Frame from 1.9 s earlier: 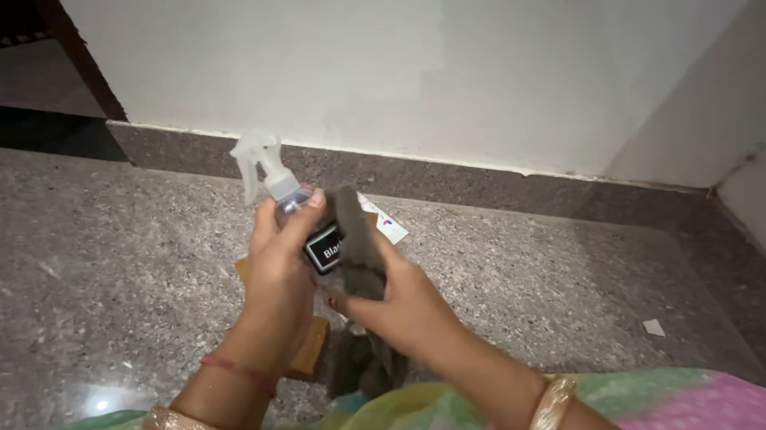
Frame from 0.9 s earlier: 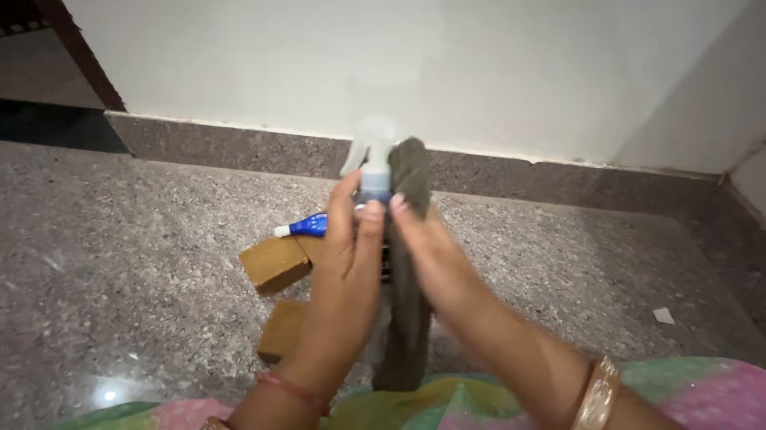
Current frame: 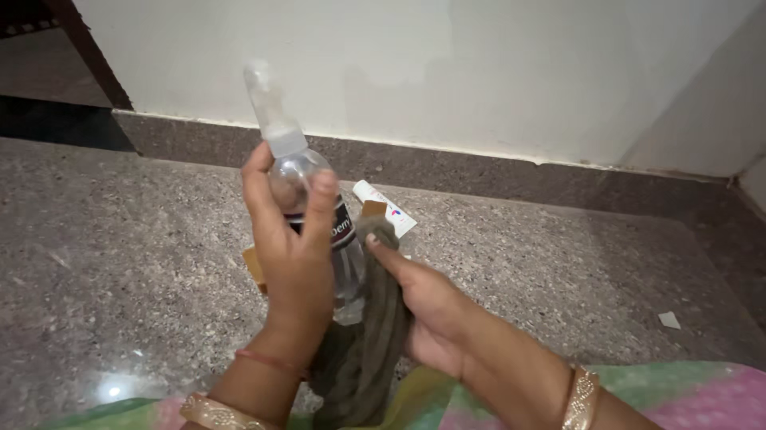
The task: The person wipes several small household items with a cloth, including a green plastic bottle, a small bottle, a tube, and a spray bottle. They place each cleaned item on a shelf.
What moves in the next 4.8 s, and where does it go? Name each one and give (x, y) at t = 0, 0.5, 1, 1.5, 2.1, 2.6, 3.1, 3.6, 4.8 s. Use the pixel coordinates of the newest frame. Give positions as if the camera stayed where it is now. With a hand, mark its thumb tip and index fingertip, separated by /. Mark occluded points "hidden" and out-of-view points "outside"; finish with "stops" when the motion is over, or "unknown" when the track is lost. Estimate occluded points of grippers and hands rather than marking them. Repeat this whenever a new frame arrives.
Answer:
clear spray bottle with black label: (321, 222) (349, 246) (351, 257) (364, 257) (359, 252) (348, 284) (351, 279) (329, 285) (323, 290)
dark olive ribbed cloth: (375, 322) (457, 163) (390, 204) (410, 188) (408, 179) (429, 147) (407, 143) (410, 191) (422, 284)
left hand: (322, 174)/(284, 139) (388, 239)/(347, 179) (377, 258)/(350, 199) (390, 253)/(375, 190) (381, 254)/(362, 183) (389, 261)/(382, 230) (389, 237)/(365, 212) (368, 241)/(369, 220) (350, 237)/(357, 222)
right hand: (377, 242)/(339, 259) (464, 157)/(444, 165) (403, 206)/(390, 185) (417, 194)/(393, 186) (406, 193)/(389, 181) (443, 144)/(408, 145) (400, 172)/(391, 156) (411, 166)/(400, 152) (379, 230)/(376, 225)

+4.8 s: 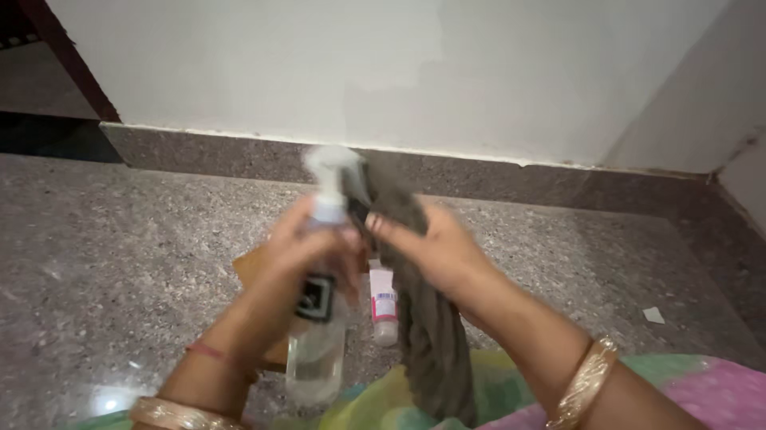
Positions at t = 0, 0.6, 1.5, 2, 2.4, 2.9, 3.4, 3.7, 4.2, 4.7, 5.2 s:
clear spray bottle with black label: (320, 290) (313, 282) (348, 254) (302, 251) (283, 234) (239, 195) (259, 207) (359, 223) (361, 199) (348, 185) (404, 204)
dark olive ribbed cloth: (419, 287) (355, 263) (388, 264) (366, 251) (366, 296) (395, 300) (382, 316) (403, 244) (393, 262) (387, 267) (435, 237)
left hand: (348, 237)/(354, 223) (284, 198)/(306, 181) (345, 197)/(351, 166) (267, 175)/(287, 177) (249, 170)/(246, 176) (289, 173)/(245, 162) (310, 208)/(269, 194) (369, 215)/(348, 193) (355, 206)/(341, 167) (363, 198)/(332, 157) (425, 225)/(380, 152)
right hand: (376, 232)/(373, 227) (352, 277)/(344, 219) (377, 240)/(361, 236) (350, 262)/(350, 219) (356, 264)/(347, 273) (394, 230)/(380, 266) (373, 256)/(364, 286) (407, 216)/(384, 231) (389, 231)/(364, 233) (388, 225)/(352, 246) (434, 183)/(415, 175)

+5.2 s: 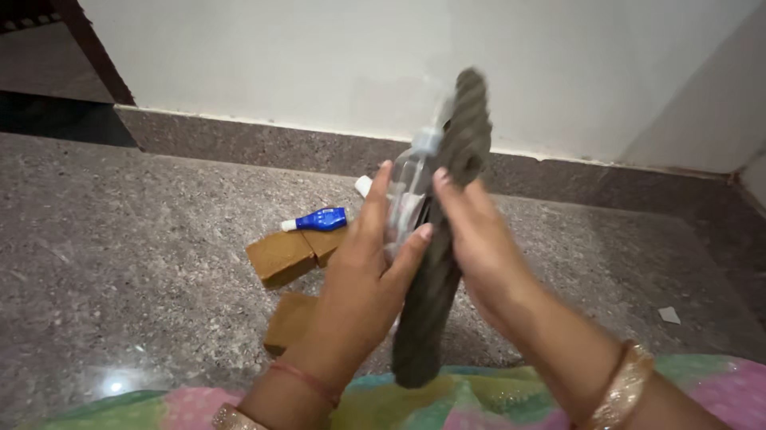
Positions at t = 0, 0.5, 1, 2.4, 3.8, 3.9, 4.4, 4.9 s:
clear spray bottle with black label: (409, 199) (379, 197) (313, 180) (405, 213) (359, 227) (381, 235) (340, 239) (341, 217)
dark olive ribbed cloth: (439, 233) (412, 227) (370, 276) (439, 244) (451, 217) (474, 167) (394, 246) (383, 263)
left hand: (431, 221)/(385, 147) (385, 227)/(348, 176) (312, 188)/(273, 146) (418, 219)/(399, 160) (390, 249)/(362, 171) (408, 261)/(394, 175) (374, 241)/(349, 230) (353, 218)/(332, 180)
right hand: (439, 179)/(418, 171) (427, 198)/(413, 182) (361, 260)/(347, 257) (445, 190)/(427, 175) (497, 122)/(465, 141) (491, 106)/(477, 118) (399, 204)/(394, 184) (373, 226)/(367, 172)

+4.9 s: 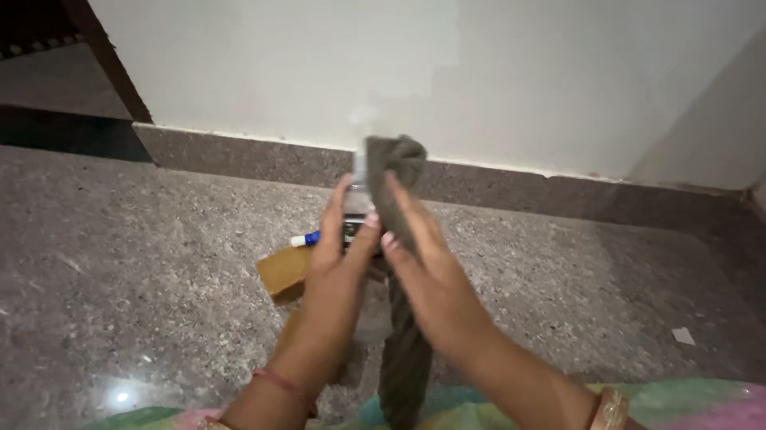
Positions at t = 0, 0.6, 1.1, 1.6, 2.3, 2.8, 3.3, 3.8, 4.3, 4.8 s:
clear spray bottle with black label: (359, 227) (400, 220) (306, 181) (333, 202) (389, 241) (427, 245) (364, 209) hidden hidden hidden
dark olive ribbed cloth: (401, 275) (428, 286) (386, 316) (407, 320) (412, 284) (438, 279) (468, 303) hidden hidden hidden
left hand: (371, 228)/(351, 190) (394, 230)/(377, 193) (323, 190)/(264, 151) (364, 199)/(307, 157) (371, 268)/(368, 204) (427, 300)/(409, 219) (382, 221)/(366, 189) unknown
right hand: (392, 238)/(387, 184) (433, 217)/(415, 192) (394, 246)/(365, 242) (415, 256)/(392, 257) (431, 207)/(437, 202) (450, 193)/(437, 201) (462, 249)/(473, 246) outside unknown

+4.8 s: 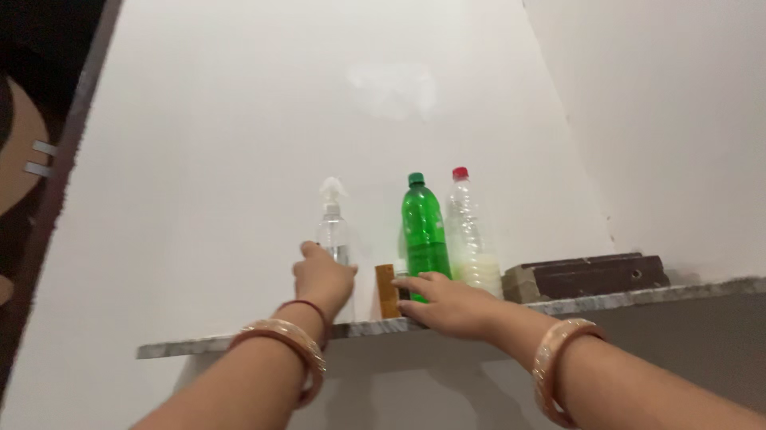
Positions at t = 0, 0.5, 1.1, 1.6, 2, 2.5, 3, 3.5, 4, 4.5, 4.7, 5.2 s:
clear spray bottle with black label: (335, 251) (334, 263) (357, 269) (358, 270) (365, 263) (365, 263) (365, 263) (365, 263) hidden hidden hidden hidden
left hand: (355, 268)/(312, 252) (345, 300)/(329, 296) (348, 313)/(337, 319) (359, 327)/(365, 316) (356, 324)/(365, 317) (336, 278)/(338, 285) (347, 331)/(345, 300) outside outside outside outside outside
right hand: (402, 307)/(398, 282) (400, 307)/(395, 286) (401, 318)/(393, 292) (393, 317)/(398, 299) (398, 309)/(424, 315) (407, 300)/(425, 276) (482, 336)/(466, 283) outside outside outside unknown

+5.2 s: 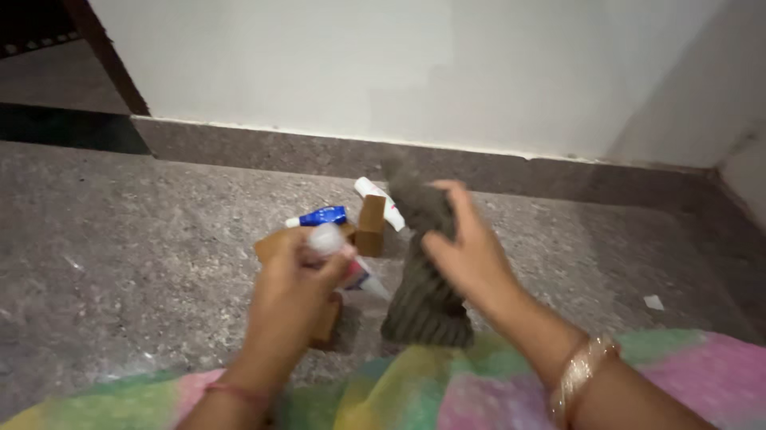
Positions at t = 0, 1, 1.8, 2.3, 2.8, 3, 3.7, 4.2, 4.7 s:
dark olive ribbed cloth: (426, 269) (414, 310) (451, 300) (424, 241) (356, 306) (360, 280) (359, 195) (392, 243) (392, 269)
white and pink tube with clear cap: (349, 264) (318, 247) (409, 264) (373, 252) (298, 206) (276, 201) (337, 206) (327, 190) (353, 188)
left hand: (351, 251)/(336, 234) (316, 195)/(292, 181) (425, 279)/(400, 222) (367, 226)/(361, 198) (282, 186)/(270, 162) (297, 185)/(264, 169) (363, 217)/(349, 178) (315, 197)/(304, 161) (365, 198)/(362, 164)
right hand: (429, 239)/(429, 188) (389, 244)/(385, 259) (416, 209)/(406, 232) (423, 190)/(414, 165) (341, 261)/(325, 235) (348, 269)/(344, 217) (373, 231)/(380, 183) (372, 234)/(370, 205) (384, 199)/(387, 176)

